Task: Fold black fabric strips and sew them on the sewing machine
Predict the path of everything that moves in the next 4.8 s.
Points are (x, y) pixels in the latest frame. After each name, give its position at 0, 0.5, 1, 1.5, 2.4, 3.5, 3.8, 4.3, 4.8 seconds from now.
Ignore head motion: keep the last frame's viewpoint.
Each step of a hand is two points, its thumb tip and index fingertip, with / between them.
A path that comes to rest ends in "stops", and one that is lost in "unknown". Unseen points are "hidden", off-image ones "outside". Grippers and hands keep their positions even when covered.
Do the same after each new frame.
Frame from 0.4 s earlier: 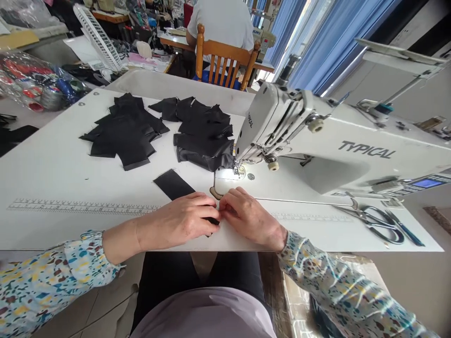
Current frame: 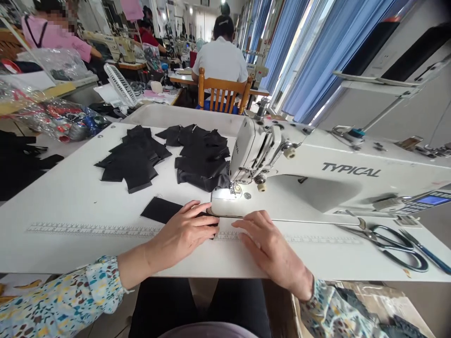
black fabric strip: (168, 211) (188, 195) (187, 191) (187, 193) (187, 190) (181, 196) (179, 195) (183, 196) (183, 202)
left hand: (212, 232)/(219, 234) (231, 203)/(232, 213) (227, 198)/(231, 206) (224, 197)/(236, 203) (226, 201)/(232, 202) (205, 214)/(217, 203) (203, 214)/(212, 205) (201, 213)/(209, 212) (202, 220)/(198, 228)
right hand: (245, 234)/(232, 227) (243, 208)/(233, 204) (243, 210)/(231, 201) (244, 211)/(231, 203) (245, 210)/(231, 202) (219, 214)/(214, 207) (217, 213)/(211, 210) (217, 212)/(211, 214) (218, 219)/(216, 223)

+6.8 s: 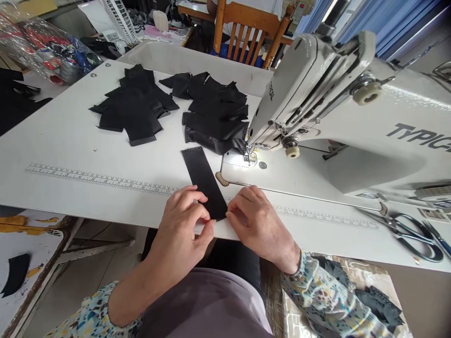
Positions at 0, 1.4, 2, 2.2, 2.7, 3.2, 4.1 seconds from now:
black fabric strip: (204, 181) (195, 167) (197, 167) (195, 166) (189, 164) (182, 154) (188, 150)
left hand: (208, 216)/(207, 227) (204, 207)/(213, 227) (213, 211)/(209, 225) (215, 212)/(212, 223) (218, 218)/(222, 221) (235, 169)/(237, 175) (244, 173)/(238, 171)
right hand: (234, 211)/(233, 218) (236, 209)/(230, 213) (236, 208)/(231, 214) (236, 206)/(231, 212) (248, 198)/(244, 199) (254, 186)/(243, 183) (257, 172)/(244, 165)

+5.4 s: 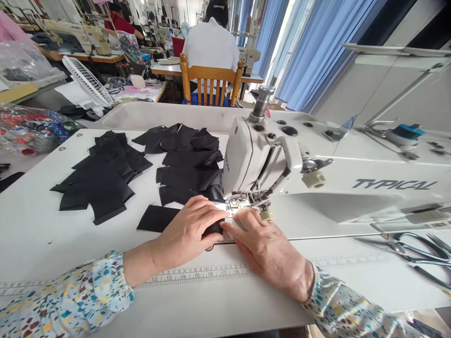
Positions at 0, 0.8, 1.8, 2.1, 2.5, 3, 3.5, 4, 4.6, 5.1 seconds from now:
left hand: (220, 229)/(231, 218) (219, 227)/(224, 224) (215, 221)/(231, 222) (217, 218)/(227, 223) (217, 215)/(227, 220) (216, 214)/(228, 217) (213, 217)/(232, 218) (214, 214)/(234, 216) (214, 214)/(233, 216) (211, 215)/(232, 214)
right hand: (240, 236)/(222, 225) (236, 249)/(220, 233) (239, 243)/(226, 228) (240, 236)/(227, 222) (239, 232)/(226, 220) (239, 233)/(227, 220) (239, 233)/(227, 221) (240, 232)/(228, 219) (239, 233)/(228, 217) (238, 235)/(227, 222)

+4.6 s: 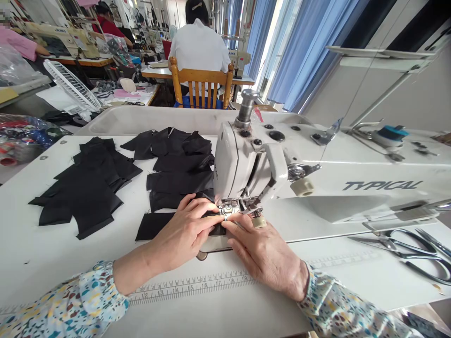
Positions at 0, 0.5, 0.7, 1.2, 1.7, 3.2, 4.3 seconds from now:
left hand: (207, 221)/(227, 221) (204, 222)/(226, 220) (204, 221)/(226, 218) (205, 225)/(227, 222) (200, 224)/(226, 223) (201, 222)/(225, 221) (203, 231)/(224, 234)
right hand: (233, 239)/(222, 223) (232, 242)/(220, 229) (232, 241)/(220, 229) (232, 240)/(219, 227) (232, 239)/(218, 225) (232, 239)/(219, 226) (227, 234)/(230, 235)

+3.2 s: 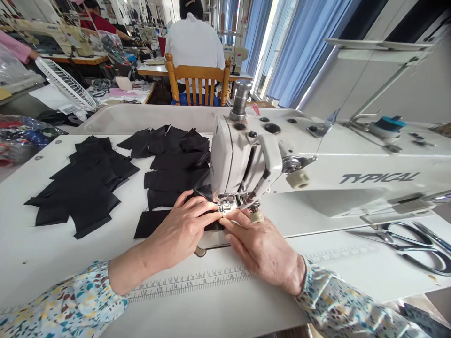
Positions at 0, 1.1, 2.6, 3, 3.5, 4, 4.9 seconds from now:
left hand: (199, 219)/(224, 217) (202, 228)/(222, 231) (200, 225)/(225, 229) (201, 225)/(221, 234) (200, 218)/(218, 225) (200, 223)/(226, 224) (202, 227)/(224, 226)
right hand: (230, 235)/(218, 222) (225, 230)/(229, 231) (235, 247)/(221, 236) (237, 237)/(220, 230) (233, 244)/(222, 230) stops

